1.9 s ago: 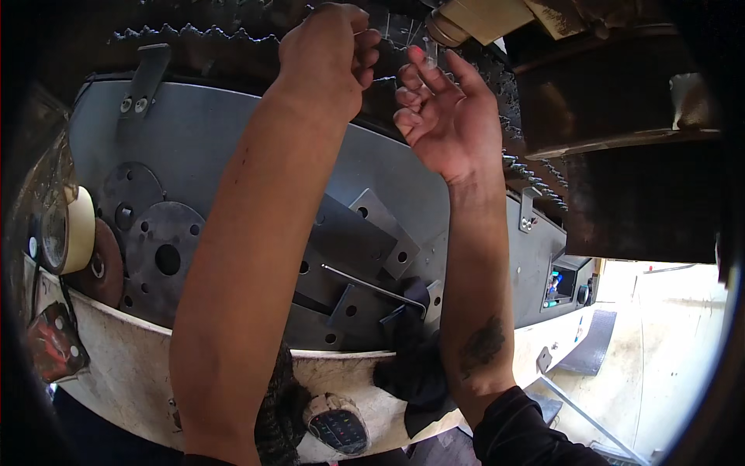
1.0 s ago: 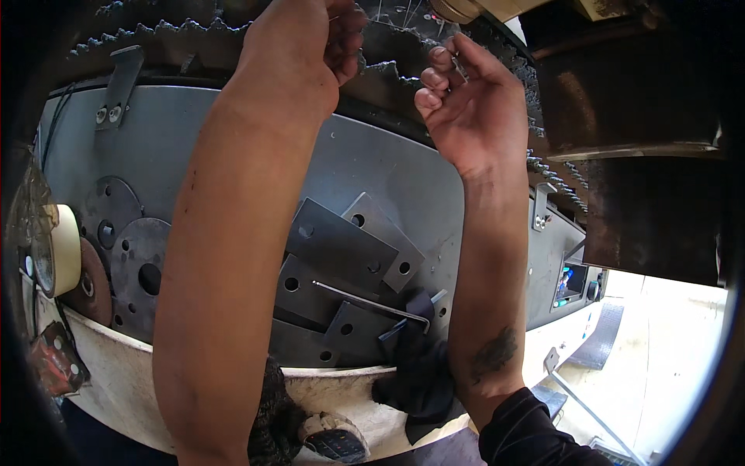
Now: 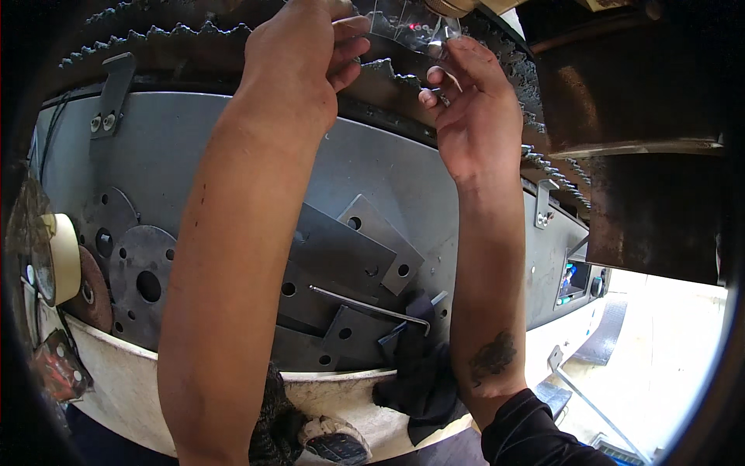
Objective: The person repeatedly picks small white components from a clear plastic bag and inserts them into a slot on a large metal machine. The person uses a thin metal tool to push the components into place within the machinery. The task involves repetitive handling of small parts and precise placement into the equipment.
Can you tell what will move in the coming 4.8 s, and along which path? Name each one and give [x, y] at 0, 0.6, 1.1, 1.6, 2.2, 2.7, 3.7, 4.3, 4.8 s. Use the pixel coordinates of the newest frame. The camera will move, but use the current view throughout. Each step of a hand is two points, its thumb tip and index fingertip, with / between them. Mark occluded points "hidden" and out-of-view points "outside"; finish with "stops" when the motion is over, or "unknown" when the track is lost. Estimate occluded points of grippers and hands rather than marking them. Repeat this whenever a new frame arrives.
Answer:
strip of clear tape: [403, 28] [428, 58] [438, 66] [447, 76] [456, 78] [464, 74] [459, 94] [394, 32] [438, 77]
long silver hex key: [372, 306] [372, 306] [372, 306] [372, 306] [372, 306] [372, 306] [372, 306] [520, 276] hidden
left hand: [342, 7]/[347, 13] [346, 24]/[361, 29] [333, 17]/[336, 49] [326, 14]/[314, 53] [338, 19]/[327, 56] [318, 35]/[402, 73] [422, 42]/[447, 64] [393, 43]/[413, 61] [434, 80]/[452, 104]
right hand: [458, 52]/[456, 43] [482, 81]/[472, 67] [521, 109]/[509, 91] [555, 138]/[531, 105] [558, 133]/[532, 102] [574, 124]/[550, 83] [557, 274]/[536, 208] [563, 331]/[563, 314] unknown

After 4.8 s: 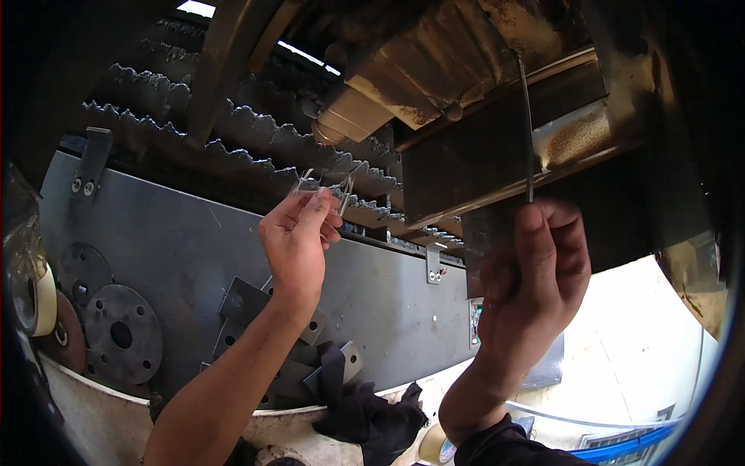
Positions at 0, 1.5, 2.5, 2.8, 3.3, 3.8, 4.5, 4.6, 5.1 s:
strip of clear tape: [326, 186] [327, 196] [326, 196] [325, 195] [322, 193] [323, 193] [298, 178] [323, 179] [301, 151]
long silver hex key: [529, 157] [563, 123] [556, 125] [555, 125] [555, 121] [555, 120] [363, 320] [355, 327] [330, 346]
left hand: [323, 189]/[336, 203] [325, 195]/[339, 210] [323, 195]/[336, 211] [322, 194]/[336, 209] [321, 195]/[335, 210] [322, 194]/[335, 206] [314, 188]/[326, 188] [314, 184]/[324, 184] [294, 156]/[306, 155]
right hand: [532, 209]/[527, 217] [557, 320]/[586, 199] [550, 331]/[581, 201] [552, 344]/[574, 199] [568, 342]/[571, 192] [569, 322]/[582, 179] [404, 389]/[414, 372] [358, 396]/[362, 386] [351, 168]/[331, 169]

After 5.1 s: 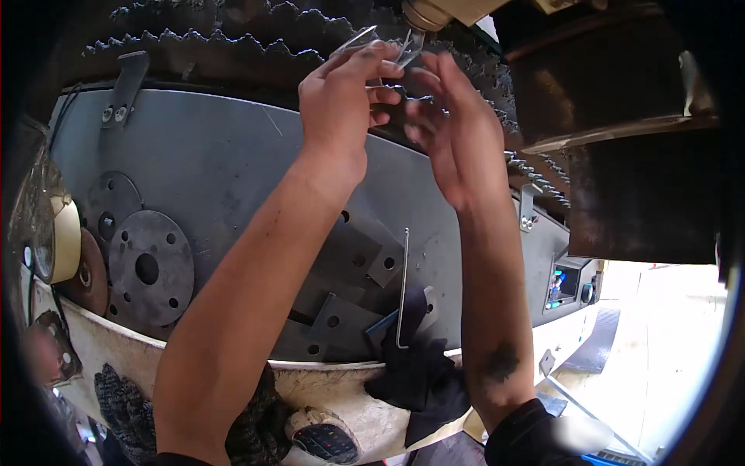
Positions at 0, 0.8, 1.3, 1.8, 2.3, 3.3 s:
strip of clear tape: [384, 47] [395, 40] [398, 34] [398, 33] [399, 33] [408, 35]
left hand: [376, 50]/[391, 53] [364, 34]/[376, 36] [364, 25]/[378, 29] [358, 25]/[374, 28] [357, 23]/[372, 26] [360, 17]/[373, 25]
right hand: [451, 67]/[423, 71] [442, 55]/[428, 51] [447, 50]/[424, 43] [444, 51]/[425, 42] [444, 50]/[425, 39] [480, 53]/[451, 54]

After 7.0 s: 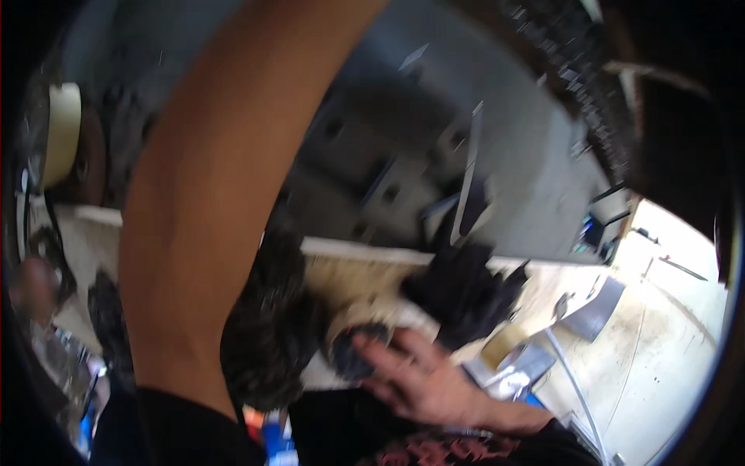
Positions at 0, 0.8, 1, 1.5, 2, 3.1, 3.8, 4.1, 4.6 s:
strip of clear tape: hidden outside outside outside outside outside [543, 61] [540, 65] [542, 71]
left hand: outside outside outside outside outside outside [543, 41]/[494, 2] [549, 61]/[505, 14] [549, 65]/[511, 17]
right hand: [372, 383]/[360, 342] [395, 381]/[389, 328] [563, 138]/[558, 100] outside outside outside [566, 104]/[554, 93] [566, 106]/[552, 93] [570, 111]/[560, 95]

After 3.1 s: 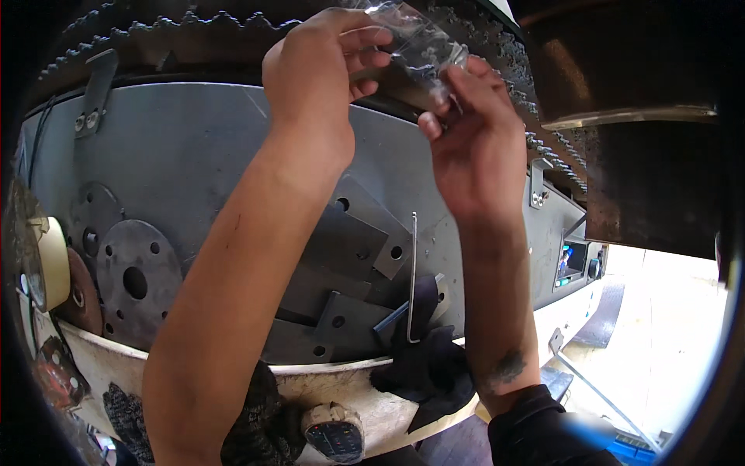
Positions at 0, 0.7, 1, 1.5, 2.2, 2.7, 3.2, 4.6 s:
strip of clear tape: [413, 41] [479, 142] [476, 147] [477, 154] [482, 156] [483, 158] [484, 159] [454, 105]
left hand: [343, 16]/[370, 19] [471, 127]/[420, 88] [481, 148]/[433, 98] [481, 152]/[439, 100] [487, 155]/[446, 105] [488, 158]/[447, 108] [488, 160]/[446, 110] [455, 104]/[439, 68]
right hand: [459, 76]/[465, 68] [511, 176]/[496, 168] [510, 178]/[494, 169] [515, 184]/[503, 169] [519, 191]/[509, 177] [520, 190]/[509, 176] [525, 193]/[514, 173] [474, 242]/[484, 236]

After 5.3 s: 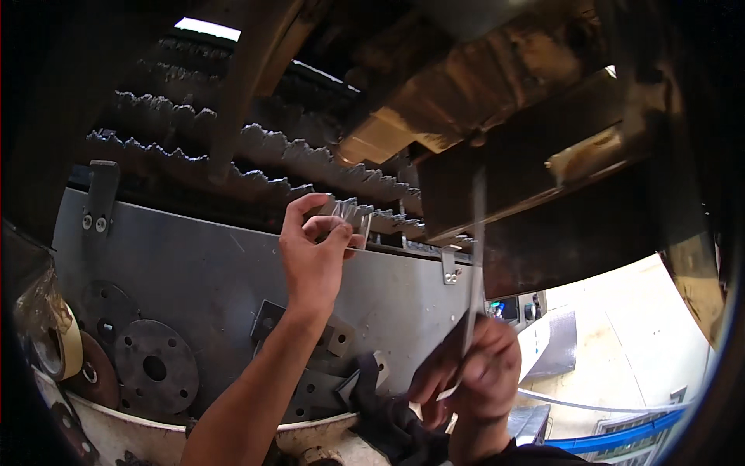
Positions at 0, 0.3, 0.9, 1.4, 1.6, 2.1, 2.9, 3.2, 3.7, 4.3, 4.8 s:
strip of clear tape: [347, 223] [353, 223] [347, 221] [353, 224] [348, 224] [353, 225] [352, 225] [353, 227] [350, 222] [320, 183] [323, 171]
long silver hex key: [477, 274] [545, 193] [570, 153] [589, 146] [588, 143] [591, 141] [588, 153] [592, 156] [593, 157] [339, 362] [339, 362]
left hand: [349, 228]/[330, 201] [349, 229]/[332, 202] [347, 223]/[326, 198] [349, 228]/[329, 202] [349, 230]/[329, 204] [350, 230]/[329, 205] [348, 231]/[329, 206] [348, 231]/[329, 207] [346, 226]/[325, 202] [311, 181]/[284, 162] [309, 172]/[279, 150]
right hand: [480, 359]/[453, 358] [560, 248]/[530, 260] [580, 235]/[586, 244] [633, 269]/[636, 204] [632, 284]/[623, 193] [636, 280]/[621, 184] [631, 279]/[618, 190] [636, 276]/[620, 190] [637, 281]/[627, 215] [361, 335]/[365, 327] [360, 173]/[346, 176]

